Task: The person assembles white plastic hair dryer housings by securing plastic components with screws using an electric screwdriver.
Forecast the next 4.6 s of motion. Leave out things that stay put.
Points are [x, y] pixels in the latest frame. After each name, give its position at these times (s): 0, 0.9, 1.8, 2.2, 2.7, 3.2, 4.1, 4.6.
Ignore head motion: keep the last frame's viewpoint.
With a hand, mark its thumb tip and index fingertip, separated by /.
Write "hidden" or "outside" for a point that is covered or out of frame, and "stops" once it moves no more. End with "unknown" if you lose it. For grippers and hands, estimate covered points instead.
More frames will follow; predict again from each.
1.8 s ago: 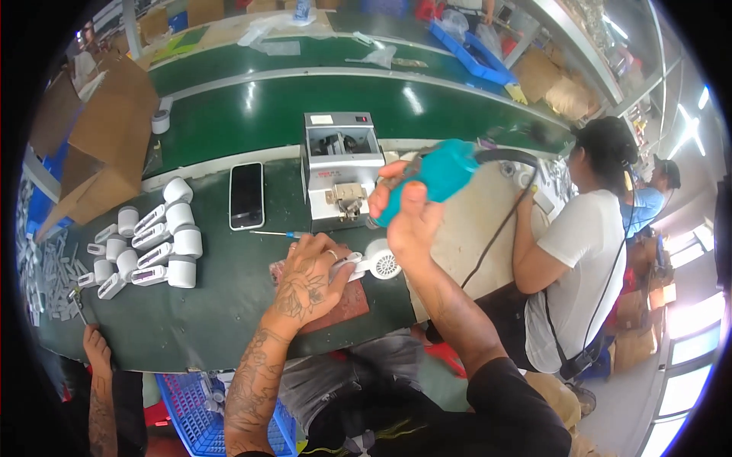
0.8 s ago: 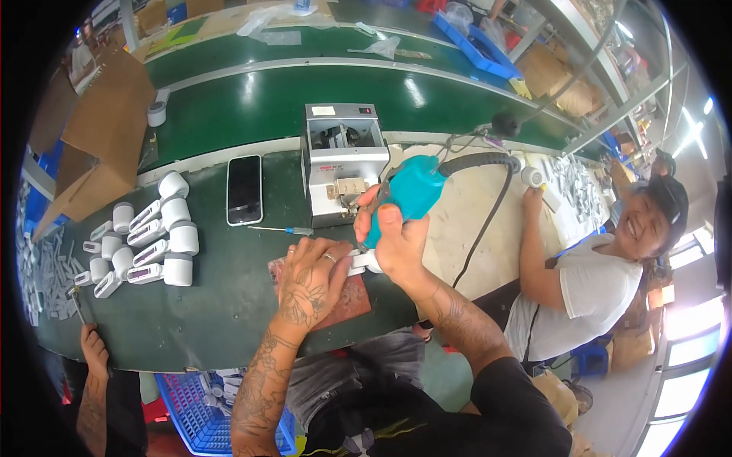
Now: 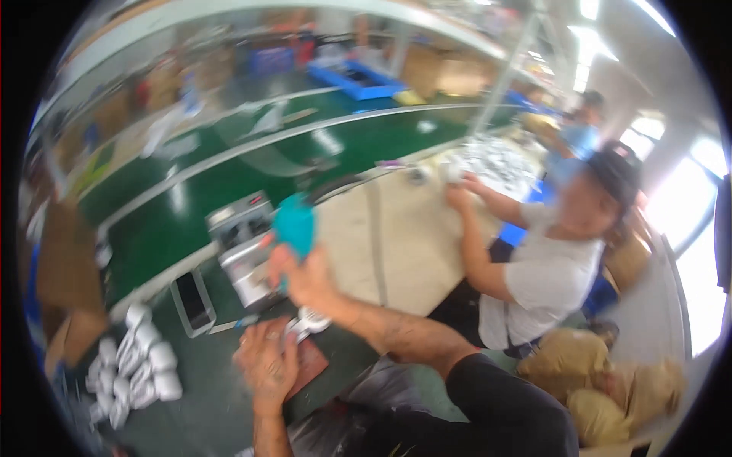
teal electric screwdriver: [293, 232] [326, 271] [327, 280] [354, 275] [369, 252] [291, 236] [315, 285] [370, 294]
white hair dryer housing: [305, 323] [302, 325] [295, 331] [300, 330] [316, 316] [302, 324] [293, 331] [306, 353]
left hand: [292, 335]/[287, 322] [298, 333]/[290, 319] [303, 345]/[299, 337] [288, 330]/[286, 327] [314, 329]/[303, 313] [296, 345]/[287, 324] [293, 340]/[284, 321] [292, 373]/[281, 348]
right hand: [271, 247]/[265, 246] [309, 294]/[292, 283] [329, 300]/[294, 287] [354, 297]/[314, 281] [363, 272]/[329, 263] [269, 253]/[266, 253] [300, 310]/[290, 304] [391, 292]/[341, 290]

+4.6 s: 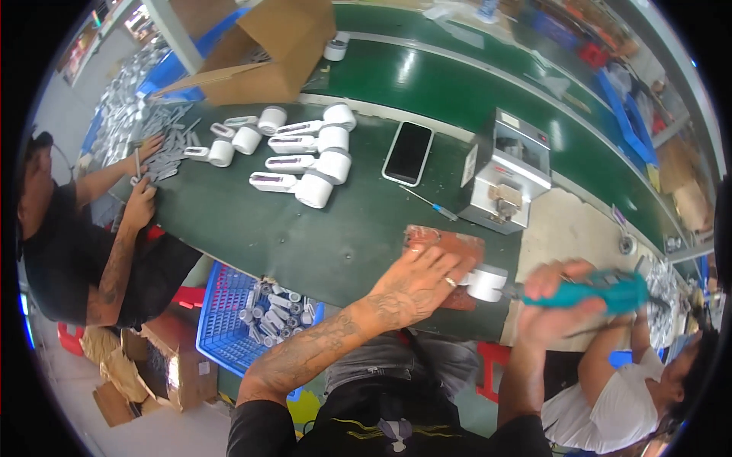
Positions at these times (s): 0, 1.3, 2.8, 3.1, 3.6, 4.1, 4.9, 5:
teal electric screwdriver: [589, 294] [557, 255] stops
left hand: [444, 283]/[461, 258] [415, 162]/[414, 145] [410, 312]/[406, 292] [395, 332]/[398, 319] [294, 289]/[308, 271] [204, 192]/[220, 165] [219, 217]/[227, 208] [242, 221]/[252, 213]
right hand: [602, 307]/[565, 268] [515, 273]/[544, 253] [425, 316]/[439, 298] [397, 342]/[391, 334] [376, 313]/[370, 313] [376, 328]/[371, 323] [396, 323]/[397, 312] [400, 323]/[403, 311]

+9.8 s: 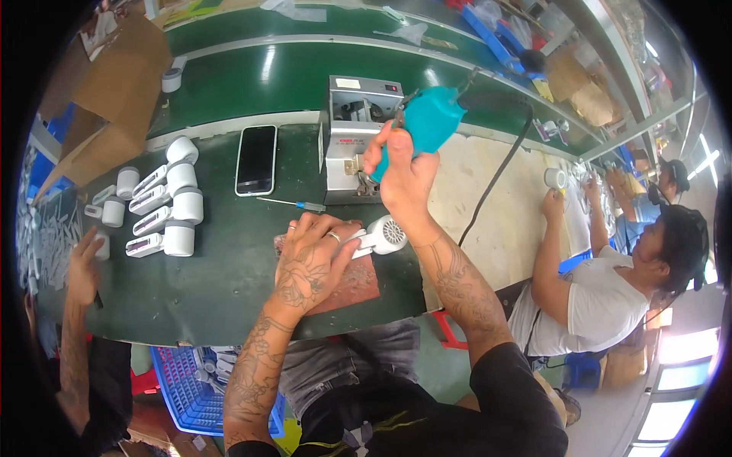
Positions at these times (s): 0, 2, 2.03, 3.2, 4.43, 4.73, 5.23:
teal electric screwdriver: [421, 128] [426, 136] [425, 135] [451, 184] [406, 174] [462, 176] [443, 179]
white hair dryer housing: [375, 240] [376, 243] [376, 243] [381, 251] [195, 245] [200, 276] [169, 286]
left hand: [354, 246]/[355, 228] [350, 246]/[355, 231] [351, 246]/[357, 231] [341, 257]/[342, 237] [217, 301]/[190, 282] [193, 306]/[180, 292] [166, 300]/[157, 275]
right hand: [390, 132]/[374, 136] [388, 140]/[379, 140] [390, 141]/[381, 142] [414, 192]/[393, 192] [372, 184]/[387, 168] [436, 178]/[425, 167] [428, 176]/[415, 165]

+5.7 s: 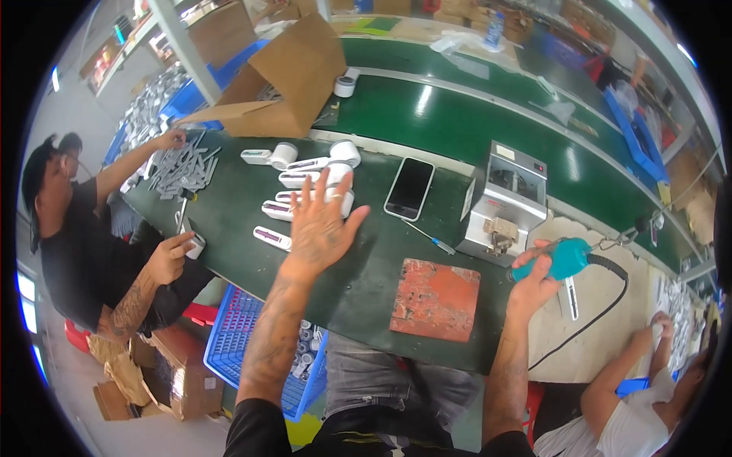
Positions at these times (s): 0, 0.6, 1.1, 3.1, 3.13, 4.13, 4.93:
teal electric screwdriver: [557, 260] [553, 259] [537, 256] [548, 260] [551, 262] [575, 369] [586, 293]
white hair dryer housing: [276, 239] [276, 239] [276, 239] [214, 249] [216, 248] hidden hidden
white hair dryer housing: [570, 297] [570, 297] [570, 297] [570, 297] [570, 297] [556, 278] [485, 295]
white hair dryer housing: [320, 178] [266, 192] [254, 179] [252, 192] stops
white hair dryer housing: [315, 200] [244, 214] [239, 196] [231, 205] stops
white hair dryer housing: [284, 211] [231, 224] [222, 210] [224, 228] stops
left hand: [358, 210]/[345, 174] [285, 222]/[285, 193] [268, 197]/[267, 171] [232, 255]/[199, 248] [235, 253]/[204, 247] [544, 307]/[549, 282] [468, 306]/[468, 289]
right hand: [546, 254]/[539, 243] [541, 254]/[534, 242] [521, 253]/[517, 247] [540, 254]/[533, 241] [542, 255]/[534, 243] [556, 366]/[560, 347] [581, 299]/[542, 266]

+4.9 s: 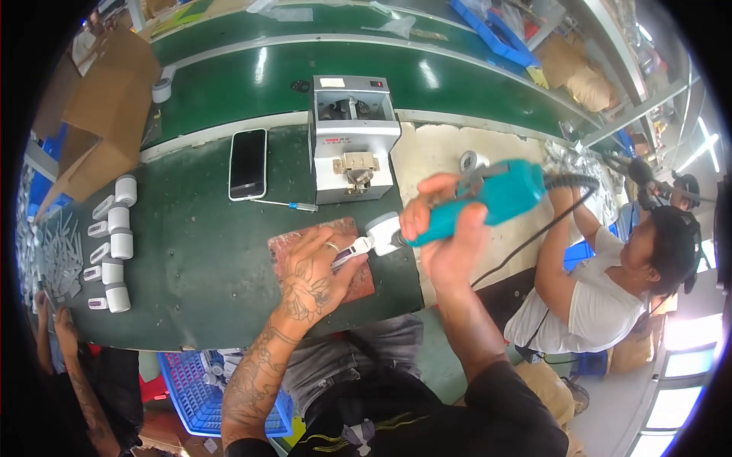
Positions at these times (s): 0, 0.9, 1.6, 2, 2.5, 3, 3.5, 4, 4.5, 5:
teal electric screwdriver: [486, 200] [416, 160] [403, 165] [409, 135] [430, 182] [432, 184] [510, 235] [485, 254] [501, 291] [514, 295]
white hair dryer housing: [371, 240] [364, 238] [358, 239] [372, 238] [363, 237] [358, 236] [355, 266] [164, 201] [182, 185] [182, 185]
left hand: [359, 258]/[351, 240] [364, 254]/[352, 225] [365, 254]/[350, 227] [355, 247]/[352, 227] [353, 245]/[349, 225] [353, 245]/[351, 226] [323, 283]/[328, 258] [152, 212]/[153, 193] [481, 215]/[460, 200] [467, 192]/[447, 180]
right hand: [483, 211]/[420, 187] [387, 169]/[368, 166] [369, 176]/[361, 181] [374, 138]/[364, 139] [400, 195]/[376, 184] [391, 207]/[379, 211] [522, 253]/[462, 217] [487, 270]/[451, 242] [479, 303]/[476, 270] [497, 306]/[489, 275]

